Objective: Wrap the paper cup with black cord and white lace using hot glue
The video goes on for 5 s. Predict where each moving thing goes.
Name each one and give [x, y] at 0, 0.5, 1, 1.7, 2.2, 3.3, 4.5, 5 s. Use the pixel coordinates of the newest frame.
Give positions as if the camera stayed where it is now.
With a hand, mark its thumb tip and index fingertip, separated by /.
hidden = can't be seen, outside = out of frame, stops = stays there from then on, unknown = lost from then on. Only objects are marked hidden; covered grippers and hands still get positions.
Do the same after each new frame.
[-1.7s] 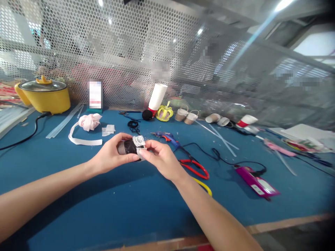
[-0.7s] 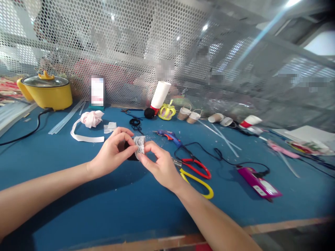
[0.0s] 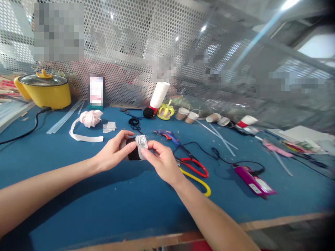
paper cup wrapped with black cord and white lace: [136, 149] [135, 146] [136, 152] [136, 148] [131, 158] [139, 154] [136, 147] [135, 144]
blue hot glue gun: [167, 135] [167, 135] [167, 135] [167, 135] [167, 135] [168, 134] [170, 147] [171, 147]
left hand: [136, 144]/[134, 137] [141, 150]/[134, 139] [137, 142]/[141, 147] [143, 161]/[139, 141] [133, 142]/[144, 146] [139, 172]/[140, 143] [137, 161]/[138, 139] [136, 158]/[137, 136]
right hand: [142, 149]/[142, 152] [146, 142]/[144, 144] [147, 142]/[146, 150] [142, 155]/[147, 155] [139, 166]/[146, 164] [168, 134]/[169, 132] [160, 151]/[164, 156] [161, 152]/[165, 157]

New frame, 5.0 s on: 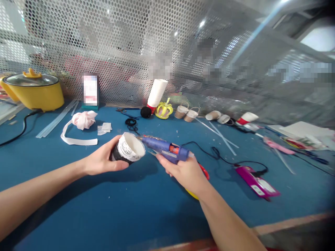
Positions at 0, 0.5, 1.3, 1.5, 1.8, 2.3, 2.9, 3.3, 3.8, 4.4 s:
paper cup wrapped with black cord and white lace: [128, 149] [127, 145] [124, 141] [124, 140] [124, 139] [127, 149] [127, 148] [127, 148] [125, 145] [128, 147]
blue hot glue gun: [167, 150] [168, 149] [170, 149] [174, 147] [176, 146] [164, 142] [166, 142] [175, 139] [167, 141] [168, 142]
left hand: [129, 164]/[131, 139] [126, 161]/[129, 136] [125, 155]/[125, 131] [124, 155]/[125, 131] [125, 153]/[125, 131] [118, 161]/[136, 145] [121, 158]/[134, 140] [121, 160]/[131, 139] [120, 158]/[130, 134] [125, 160]/[130, 140]
right hand: [157, 156]/[161, 162] [158, 155]/[166, 163] [160, 155]/[168, 164] [161, 154]/[165, 163] [164, 153]/[165, 161] [162, 142]/[157, 151] [156, 146]/[154, 156] [165, 143]/[160, 154] [159, 145]/[155, 157] [159, 148]/[160, 156]

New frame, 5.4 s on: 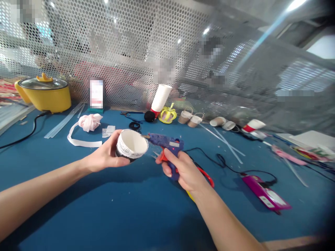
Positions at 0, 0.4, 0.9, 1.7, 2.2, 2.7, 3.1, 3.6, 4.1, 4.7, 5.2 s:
paper cup wrapped with black cord and white lace: [131, 145] [130, 147] [131, 147] [131, 149] [132, 155] [131, 147] [130, 147] [131, 147] [129, 145] [127, 141] [130, 144]
blue hot glue gun: [170, 146] [170, 149] [177, 144] [175, 148] [172, 151] [177, 149] [172, 152] [171, 152] [173, 152] [173, 152] [172, 144]
left hand: [131, 161]/[130, 134] [131, 160]/[130, 138] [131, 163]/[132, 140] [132, 166]/[134, 142] [130, 172]/[137, 149] [134, 164]/[129, 139] [134, 163]/[126, 137] [134, 163]/[126, 137] [133, 159]/[125, 135] [132, 155]/[122, 132] [133, 163]/[129, 135]
right hand: [163, 148]/[160, 161] [161, 154]/[166, 166] [167, 149]/[163, 159] [164, 153]/[166, 163] [164, 157]/[165, 166] [167, 156]/[166, 158] [163, 157]/[165, 162] [164, 157]/[165, 161] [165, 158]/[166, 162] [165, 159]/[170, 168] [167, 148]/[166, 158]

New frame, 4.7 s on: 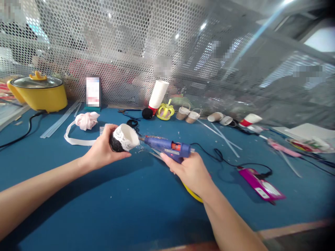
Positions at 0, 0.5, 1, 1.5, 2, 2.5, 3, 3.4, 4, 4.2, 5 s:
blue hot glue gun: [170, 147] [169, 140] [167, 143] [176, 140] [165, 144] [162, 142] [165, 144] [161, 146] [167, 145] stops
left hand: [129, 152]/[119, 129] [130, 160]/[126, 132] [130, 158]/[127, 132] [129, 156]/[126, 131] [129, 153]/[125, 130] [130, 153]/[127, 130] [130, 154]/[123, 129] [129, 151]/[123, 131] [125, 146]/[119, 126] stops
right hand: [162, 154]/[167, 163] [164, 143]/[163, 154] [157, 147]/[158, 158] [164, 147]/[166, 157] [156, 150]/[158, 161] [157, 147]/[157, 159] [156, 149]/[155, 161] [152, 152]/[151, 162] [158, 152]/[160, 161] [158, 152]/[161, 162] [158, 153]/[163, 163]

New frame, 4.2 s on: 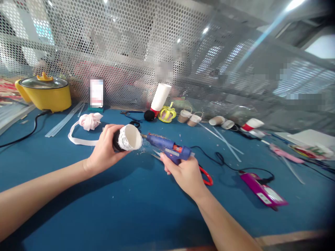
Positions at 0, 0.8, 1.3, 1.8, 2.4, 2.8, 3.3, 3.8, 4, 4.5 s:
blue hot glue gun: [169, 148] [169, 148] [168, 150] [173, 148] [164, 144] [164, 147] [168, 144] [162, 146] [162, 147] [159, 147]
left hand: [129, 147]/[124, 127] [128, 146]/[123, 126] [127, 143]/[122, 124] [128, 145]/[121, 124] [132, 150]/[125, 130] [133, 151]/[123, 130] [134, 153]/[125, 130] [132, 150]/[127, 131] [132, 150]/[125, 132] [134, 153]/[126, 133]
right hand: [161, 154]/[163, 164] [161, 155]/[166, 165] [160, 157]/[165, 167] [162, 154]/[161, 162] [160, 150]/[158, 155] [155, 152]/[154, 162] [161, 150]/[159, 156] [156, 151]/[154, 159] stops

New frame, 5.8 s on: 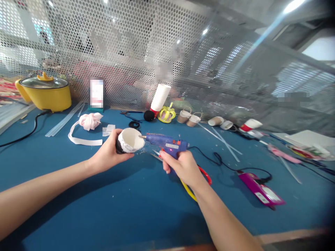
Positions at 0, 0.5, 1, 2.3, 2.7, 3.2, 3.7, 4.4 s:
paper cup wrapped with black cord and white lace: [130, 142] [132, 144] [135, 153] [131, 165] [131, 163] [131, 163] [128, 141] [128, 139]
blue hot glue gun: [169, 145] [172, 144] [173, 147] [170, 150] [174, 149] [177, 152] [177, 143] [168, 147]
left hand: [133, 153]/[126, 134] [134, 159]/[131, 136] [134, 171]/[141, 144] [121, 176]/[141, 164] [122, 174]/[138, 162] [123, 174]/[138, 164] [132, 158]/[129, 134] [130, 150]/[123, 132]
right hand: [160, 152]/[166, 167] [162, 151]/[163, 160] [162, 153]/[164, 160] [163, 160]/[167, 168] [165, 158]/[171, 166] [166, 160]/[169, 163] [168, 150]/[165, 154] [160, 153]/[160, 157]

